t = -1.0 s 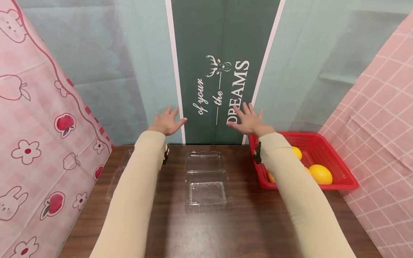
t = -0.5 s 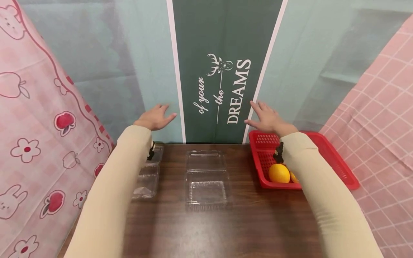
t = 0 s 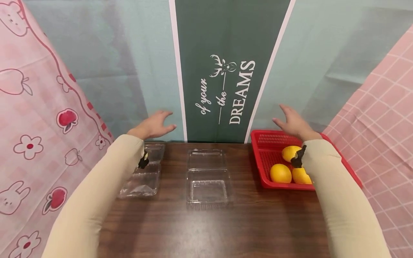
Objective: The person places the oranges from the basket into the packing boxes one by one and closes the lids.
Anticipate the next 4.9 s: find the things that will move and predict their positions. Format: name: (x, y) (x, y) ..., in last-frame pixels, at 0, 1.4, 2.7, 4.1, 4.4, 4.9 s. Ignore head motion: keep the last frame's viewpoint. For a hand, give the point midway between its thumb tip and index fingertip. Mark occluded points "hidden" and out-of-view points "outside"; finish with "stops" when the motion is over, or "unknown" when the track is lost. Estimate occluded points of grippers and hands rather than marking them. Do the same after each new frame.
left hand: (176, 118) (190, 177) (195, 183) (194, 183) (194, 184) (195, 190)
right hand: (282, 112) (302, 143) (296, 149) (290, 151) (290, 152) (293, 155)

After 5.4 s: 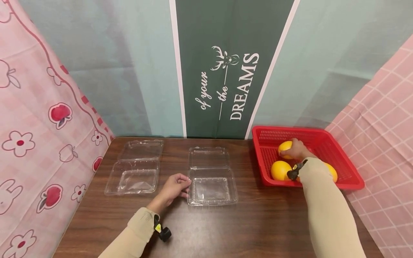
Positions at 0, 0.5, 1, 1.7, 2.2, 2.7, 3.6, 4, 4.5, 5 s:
orange: (287, 148) (287, 140) (283, 136) (281, 136) (272, 137) (263, 143) (237, 158) (229, 162) (219, 170) (213, 179)
right hand: (294, 148) (292, 140) (286, 137) (285, 136) (276, 137) (265, 144) (238, 160) (228, 165) (219, 173) (212, 182)

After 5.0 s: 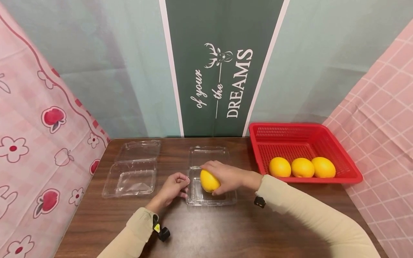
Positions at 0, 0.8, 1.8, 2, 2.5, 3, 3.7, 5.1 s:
orange: (210, 180) (206, 187) (202, 187) stops
right hand: (210, 182) (205, 190) (204, 189) (204, 189) (203, 190) (203, 189) (206, 188) (216, 178)

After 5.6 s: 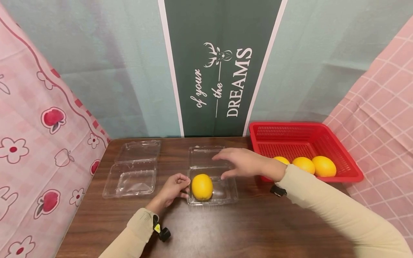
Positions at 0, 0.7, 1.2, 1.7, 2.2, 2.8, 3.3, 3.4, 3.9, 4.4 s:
right hand: (221, 171) (232, 163) (240, 158) (246, 144) (258, 132) (266, 134) (271, 137) (272, 139) (277, 149) (282, 160)

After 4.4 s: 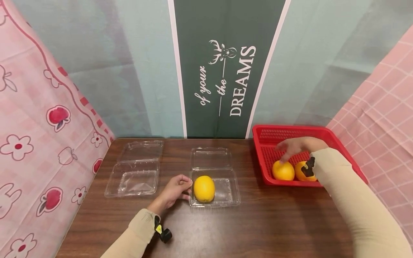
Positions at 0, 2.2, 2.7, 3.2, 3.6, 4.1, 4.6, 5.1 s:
orange: (283, 171) (281, 167) (281, 166) (281, 165) (281, 166) (281, 162) (283, 153) (287, 146)

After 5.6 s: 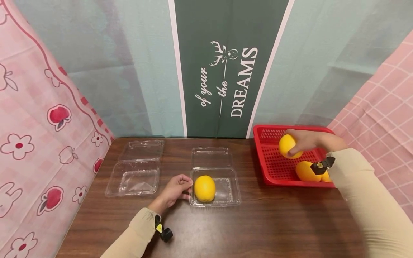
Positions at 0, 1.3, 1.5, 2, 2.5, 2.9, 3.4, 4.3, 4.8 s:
orange: (290, 146) (291, 139) (288, 137) (281, 137) (272, 141) (266, 146) (259, 155) (244, 168) (238, 172)
right hand: (291, 149) (292, 142) (291, 141) (283, 142) (274, 145) (268, 151) (261, 159) (246, 173) (239, 177)

